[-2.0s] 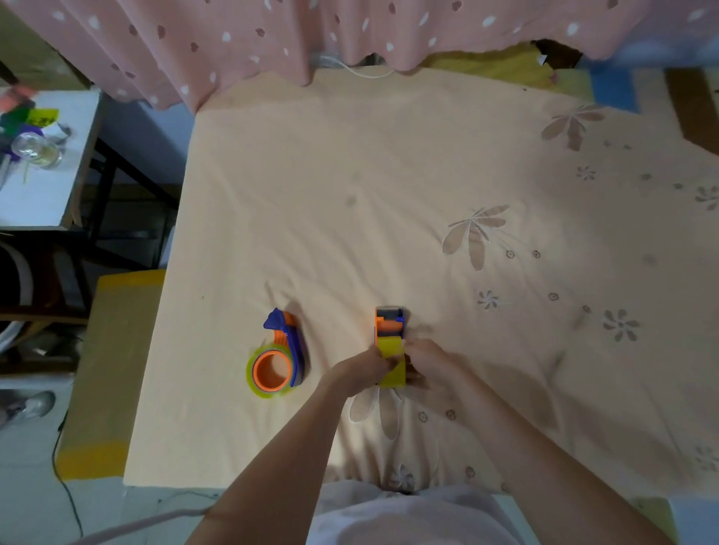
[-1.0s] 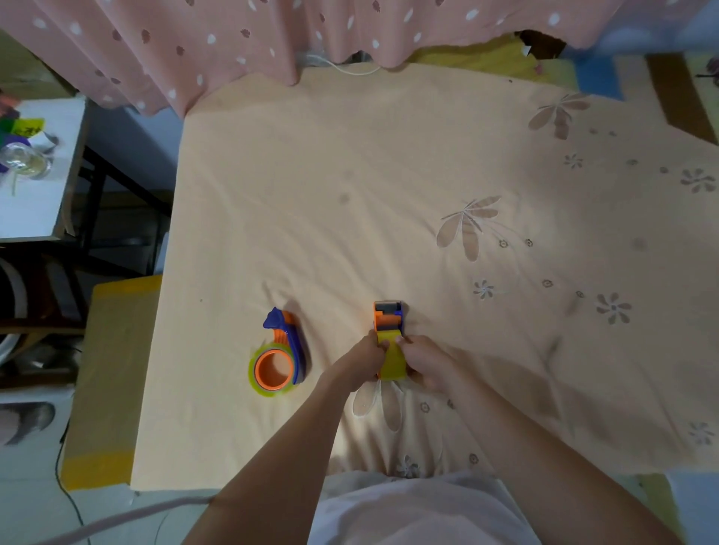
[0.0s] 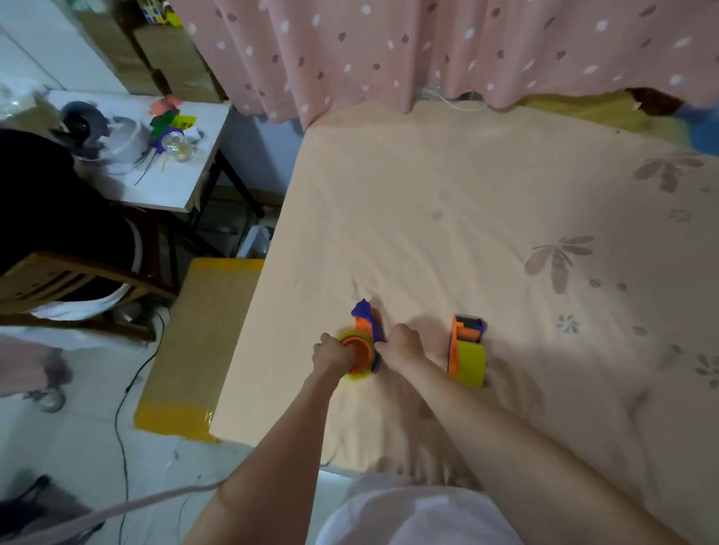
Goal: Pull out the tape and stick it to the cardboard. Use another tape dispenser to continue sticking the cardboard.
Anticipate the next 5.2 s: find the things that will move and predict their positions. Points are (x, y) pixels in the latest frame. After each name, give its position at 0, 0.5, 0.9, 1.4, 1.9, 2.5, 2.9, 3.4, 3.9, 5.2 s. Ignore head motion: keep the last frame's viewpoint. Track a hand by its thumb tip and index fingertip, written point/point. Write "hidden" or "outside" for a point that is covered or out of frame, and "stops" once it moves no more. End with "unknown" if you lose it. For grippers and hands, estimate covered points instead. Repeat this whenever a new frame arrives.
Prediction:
orange and blue tape dispenser with yellow tape: (361, 342) (361, 341) (386, 310) (440, 306) (455, 310) (453, 317) (459, 315) (457, 319) (465, 328) (465, 328)
left hand: (347, 347)/(330, 343) (338, 341)/(332, 345) (386, 319)/(393, 318) (459, 339)/(442, 292) (480, 333)/(447, 283) (470, 342)/(448, 293) (478, 317)/(457, 294) (473, 335)/(458, 296) (476, 360)/(466, 302) (460, 360)/(472, 327)
right hand: (380, 342)/(389, 340) (371, 348)/(381, 340) (397, 330)/(395, 323) (457, 282)/(454, 271) (453, 299)/(462, 301) (474, 281)/(478, 288) (484, 273)/(480, 281) (506, 263)/(503, 272) (503, 247)/(502, 253) (528, 247)/(523, 244)

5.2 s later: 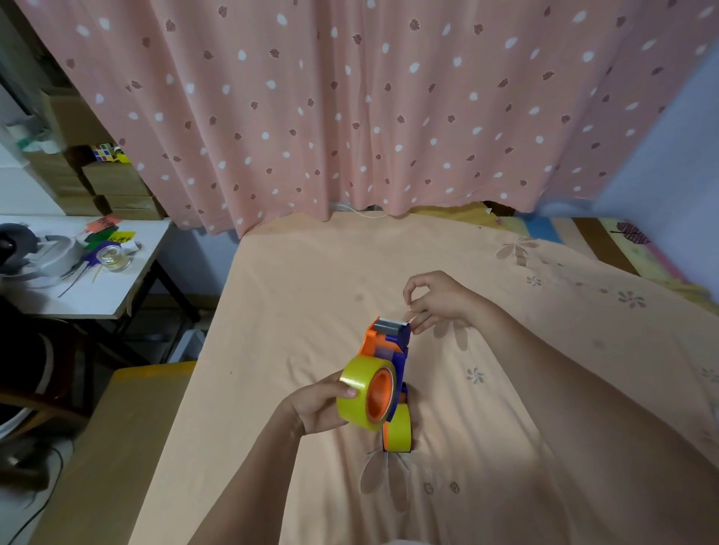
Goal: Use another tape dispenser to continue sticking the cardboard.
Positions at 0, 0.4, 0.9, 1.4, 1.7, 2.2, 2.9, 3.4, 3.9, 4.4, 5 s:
orange and blue tape dispenser with yellow tape: (374, 376) (364, 371) (353, 346) (352, 329) (357, 329) (357, 330) (340, 340) (342, 380) (347, 414) (349, 405) (351, 407)
left hand: (369, 400)/(383, 378) (341, 386)/(373, 370) (327, 342)/(370, 345) (325, 318)/(367, 322) (333, 315)/(370, 316) (336, 316)/(366, 315) (328, 324)/(352, 325) (345, 367)/(356, 377) (351, 399)/(360, 412) (352, 394)/(359, 401) (357, 396)/(353, 404)
right hand: (414, 307)/(408, 305) (404, 302)/(395, 310) (400, 302)/(396, 300) (391, 307)/(393, 303) (393, 317)/(390, 316) (382, 318)/(372, 318) (349, 319)/(342, 332) (341, 383)/(339, 385) (354, 418)/(349, 418) (353, 392)/(341, 400) (343, 409)/(336, 414)

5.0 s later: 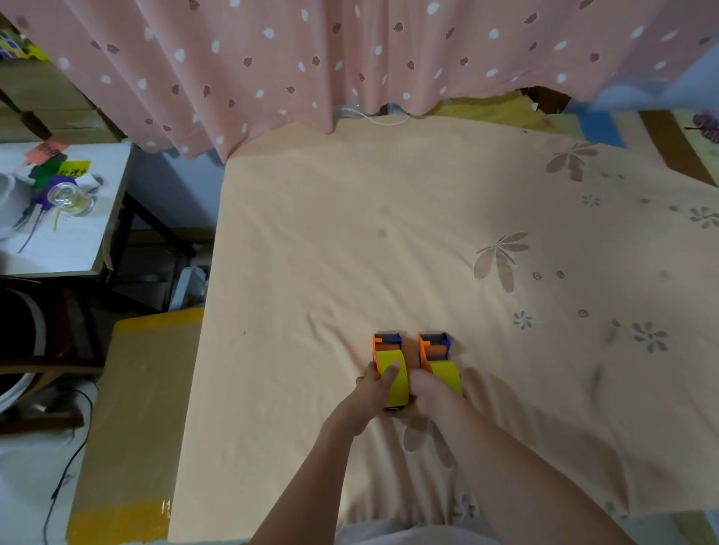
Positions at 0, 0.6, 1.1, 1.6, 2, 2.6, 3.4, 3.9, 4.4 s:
left hand: (398, 359)/(390, 362) (398, 364)/(388, 362) (398, 369)/(383, 365) (401, 373)/(399, 368) (399, 372)/(393, 376) (402, 372)/(400, 374) (424, 368)/(391, 367) (424, 370)/(387, 366) (423, 378)/(383, 366)
right hand: (381, 371)/(372, 375) (391, 374)/(380, 376) (402, 379)/(389, 385) (456, 366)/(450, 361) (429, 380)/(439, 379) (431, 380)/(434, 385) (420, 377)/(441, 362) (425, 380)/(444, 365) (423, 377)/(447, 362)

